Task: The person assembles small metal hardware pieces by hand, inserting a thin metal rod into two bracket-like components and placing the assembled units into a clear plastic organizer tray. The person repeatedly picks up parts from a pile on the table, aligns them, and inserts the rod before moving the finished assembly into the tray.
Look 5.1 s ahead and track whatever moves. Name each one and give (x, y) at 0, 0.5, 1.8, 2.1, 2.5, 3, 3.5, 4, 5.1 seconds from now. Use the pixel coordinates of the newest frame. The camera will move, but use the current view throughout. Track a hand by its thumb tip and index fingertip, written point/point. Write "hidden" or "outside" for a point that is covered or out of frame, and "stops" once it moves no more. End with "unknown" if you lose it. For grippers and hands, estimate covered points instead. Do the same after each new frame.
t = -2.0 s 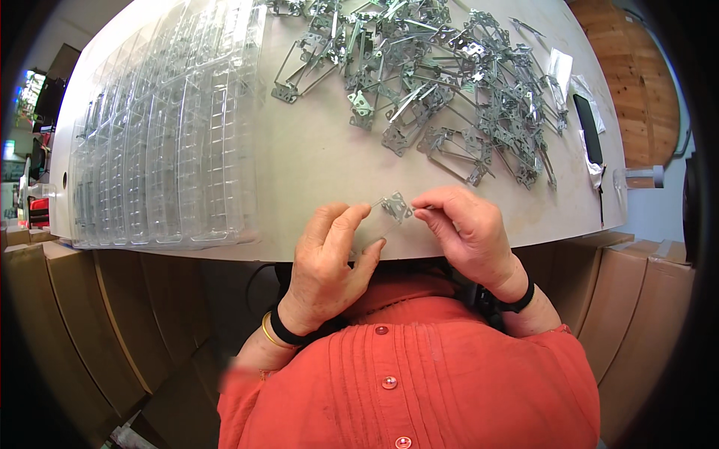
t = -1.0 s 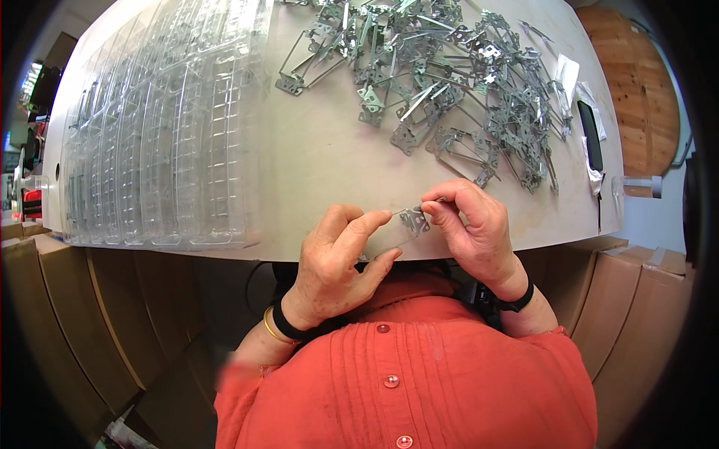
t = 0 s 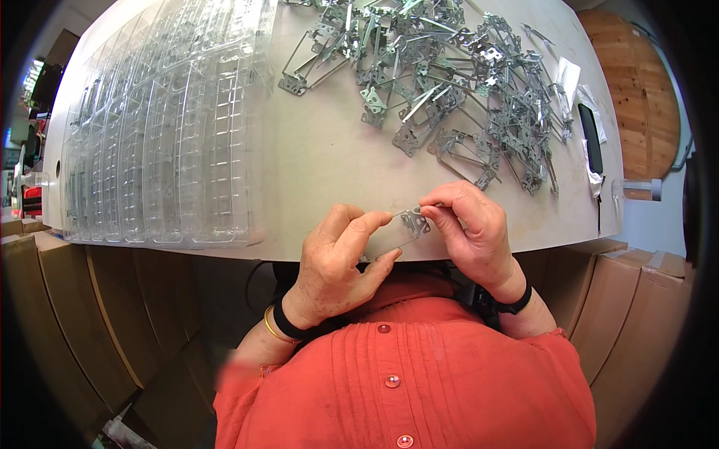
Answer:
metal bracket frame with two end plates: (390, 236) (390, 236) (386, 234) (385, 234) (384, 234) (387, 233) (395, 234) (410, 249) (391, 216)
thin metal rod: (426, 207) (421, 207) (428, 217) (427, 219) (426, 220) (427, 209) (439, 218) (458, 255) hidden
right hand: (424, 210)/(431, 205) (423, 211)/(429, 205) (428, 222)/(435, 215) (426, 223)/(434, 217) (423, 225)/(433, 220) (428, 216)/(434, 208) (436, 224)/(441, 219) (457, 258)/(461, 251) (454, 215)/(457, 214)

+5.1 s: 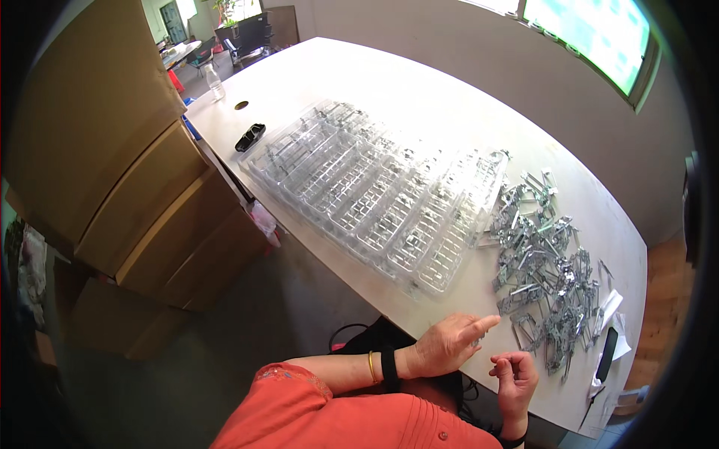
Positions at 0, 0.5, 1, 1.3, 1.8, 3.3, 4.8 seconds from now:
metal bracket frame with two end plates: (474, 340) (473, 329) (474, 329) (473, 328) (471, 329) (466, 333) (361, 111)
left hand: (478, 346)/(496, 317) (471, 344)/(481, 321) (464, 340)/(469, 324) (463, 343)/(468, 325) (450, 342)/(463, 327) (463, 333)/(467, 328) (347, 116)/(347, 116)
right hand: (503, 359)/(503, 361) (497, 353)/(497, 356) (498, 347)/(494, 352) (499, 344)/(495, 349) (497, 346)/(498, 350) (496, 344)/(497, 346) (491, 351)/(492, 352)

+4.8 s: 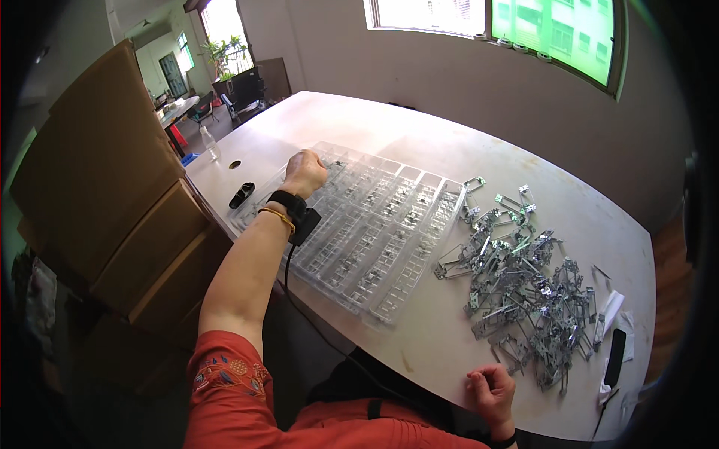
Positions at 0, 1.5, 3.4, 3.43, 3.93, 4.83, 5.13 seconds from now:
metal bracket frame with two end plates: (330, 166) (336, 176) (344, 174) stops
left hand: (320, 171)/(321, 172) (323, 179)/(325, 180) (444, 373)/(449, 367) (443, 371)/(448, 365) (446, 374)/(452, 367) (447, 378)/(449, 373) (448, 378)/(449, 374)
right hand: (474, 374)/(477, 375) (475, 372)/(476, 375) (479, 391)/(476, 393) (479, 392)/(477, 394) (479, 400)/(478, 399) (484, 407)/(484, 404) (486, 405)/(485, 402)

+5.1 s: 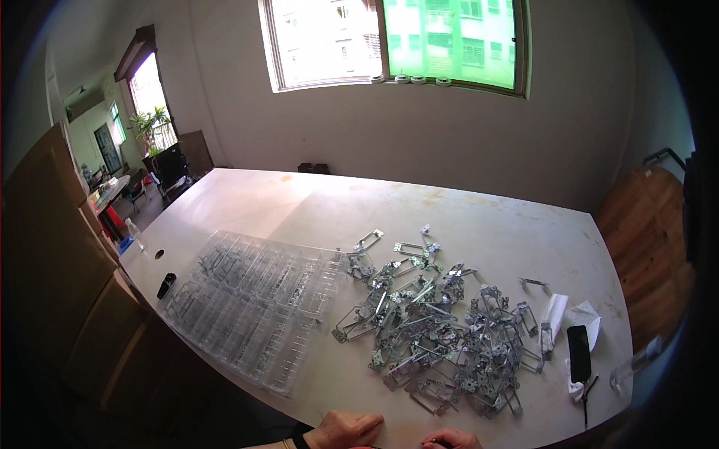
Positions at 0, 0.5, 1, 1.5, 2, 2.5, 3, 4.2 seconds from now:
left hand: (380, 426)/(380, 423) (381, 429)/(382, 422) (383, 427)/(380, 423) (383, 427)/(381, 422) (383, 422)/(385, 413) (397, 399)/(394, 365) (394, 393)/(395, 359) (404, 394)/(404, 362)

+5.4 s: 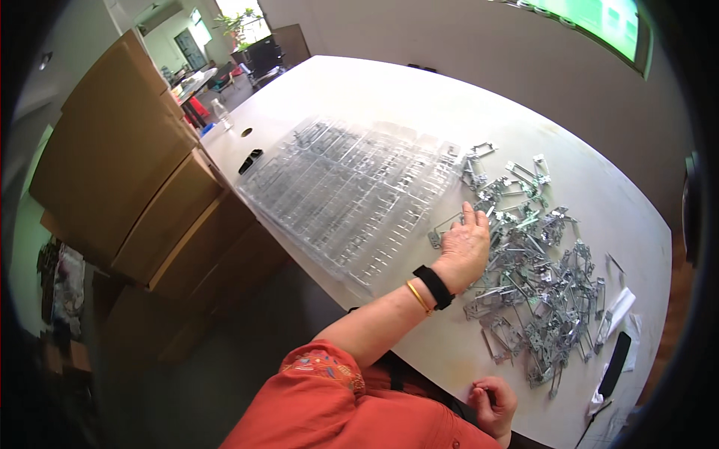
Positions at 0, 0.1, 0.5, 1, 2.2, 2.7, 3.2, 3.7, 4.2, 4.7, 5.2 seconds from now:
thin metal rod: hidden hidden hidden hidden hidden (482, 366) (478, 365) (477, 356) (475, 352) (474, 351) (469, 351)
left hand: (469, 246)/(471, 215) (467, 246)/(466, 218) (467, 235)/(466, 222) (475, 233)/(479, 223) (424, 340)/(443, 321) (417, 344)/(439, 326) (434, 351)/(440, 341) (437, 347)/(439, 339) (439, 350)/(439, 341) (438, 353)/(440, 341) (436, 350)/(444, 334)
right hand: (476, 389)/(478, 388) (475, 389)/(478, 388) (477, 387)/(477, 385) (477, 387)/(477, 384) (470, 387)/(473, 384) (473, 368)/(477, 363) (476, 367)/(478, 363) (478, 358)/(481, 355) (474, 355)/(476, 350) (471, 354)/(474, 349) (466, 353)/(468, 348)

